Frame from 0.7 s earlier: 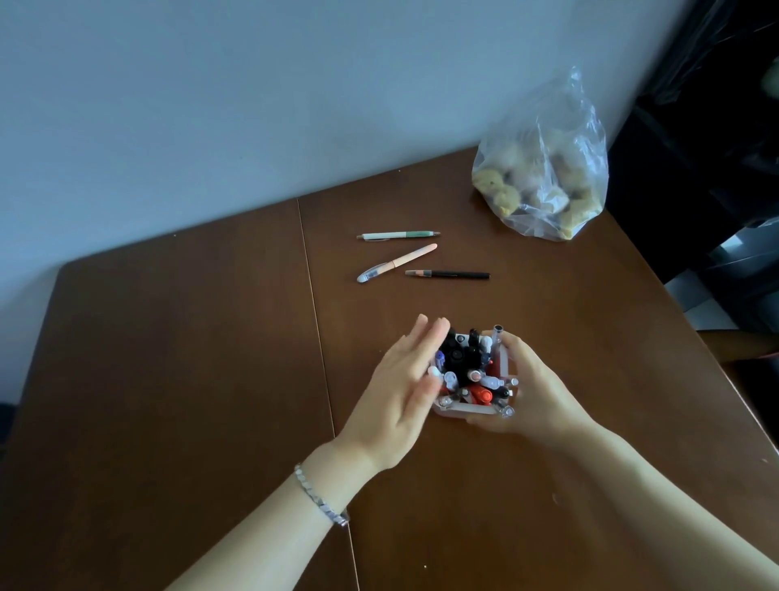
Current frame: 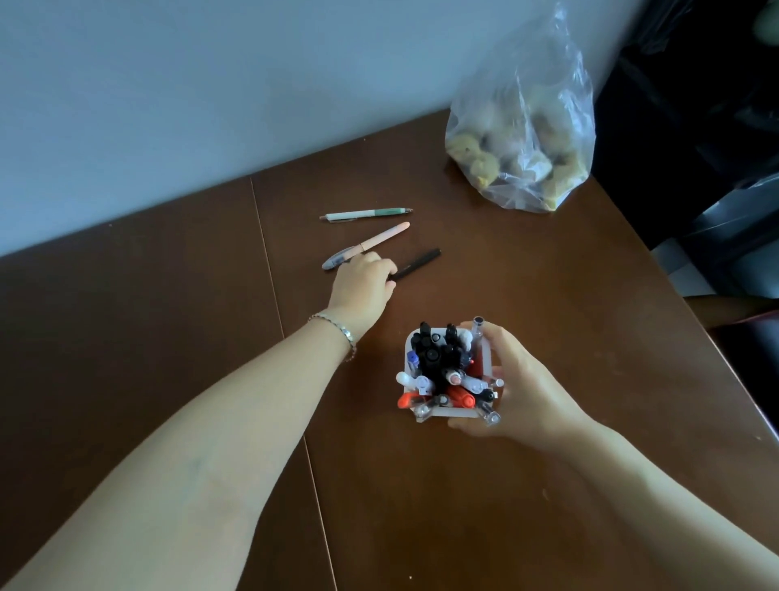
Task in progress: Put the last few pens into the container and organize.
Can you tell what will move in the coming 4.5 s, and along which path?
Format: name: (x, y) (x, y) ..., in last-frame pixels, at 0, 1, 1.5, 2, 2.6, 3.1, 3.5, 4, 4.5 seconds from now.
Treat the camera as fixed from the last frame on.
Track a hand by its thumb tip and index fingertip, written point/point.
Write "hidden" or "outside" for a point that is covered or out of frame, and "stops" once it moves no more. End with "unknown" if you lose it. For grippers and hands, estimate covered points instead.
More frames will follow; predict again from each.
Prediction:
translucent square pen holder: (448, 375) (449, 374) (453, 382) (458, 391) (471, 387) (461, 383) (444, 383) (325, 354) (266, 318)
black pen: (407, 268) (322, 308) hidden hidden hidden hidden hidden hidden hidden
peach pen with clear cap: (366, 245) (336, 306) hidden hidden hidden hidden hidden hidden hidden
white and green pen: (366, 213) (366, 213) (366, 213) (366, 213) (366, 213) (366, 213) (366, 213) (366, 213) (373, 236)
left hand: (392, 278)/(392, 266) (325, 326)/(328, 340) unknown

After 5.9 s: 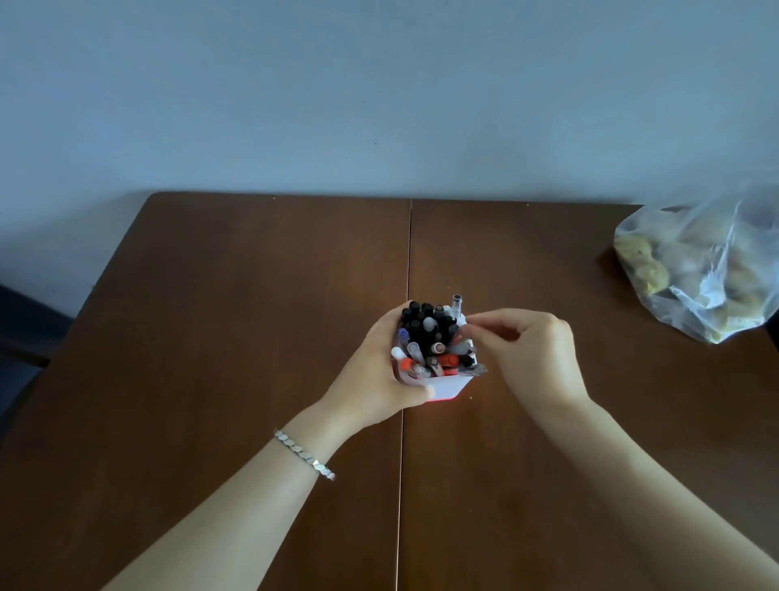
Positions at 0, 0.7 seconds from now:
translucent square pen holder: (435, 352) (317, 374)
left hand: (434, 385)/(432, 316) (332, 419)/(312, 325)
right hand: (465, 326)/(462, 321) (489, 433)/(477, 432)

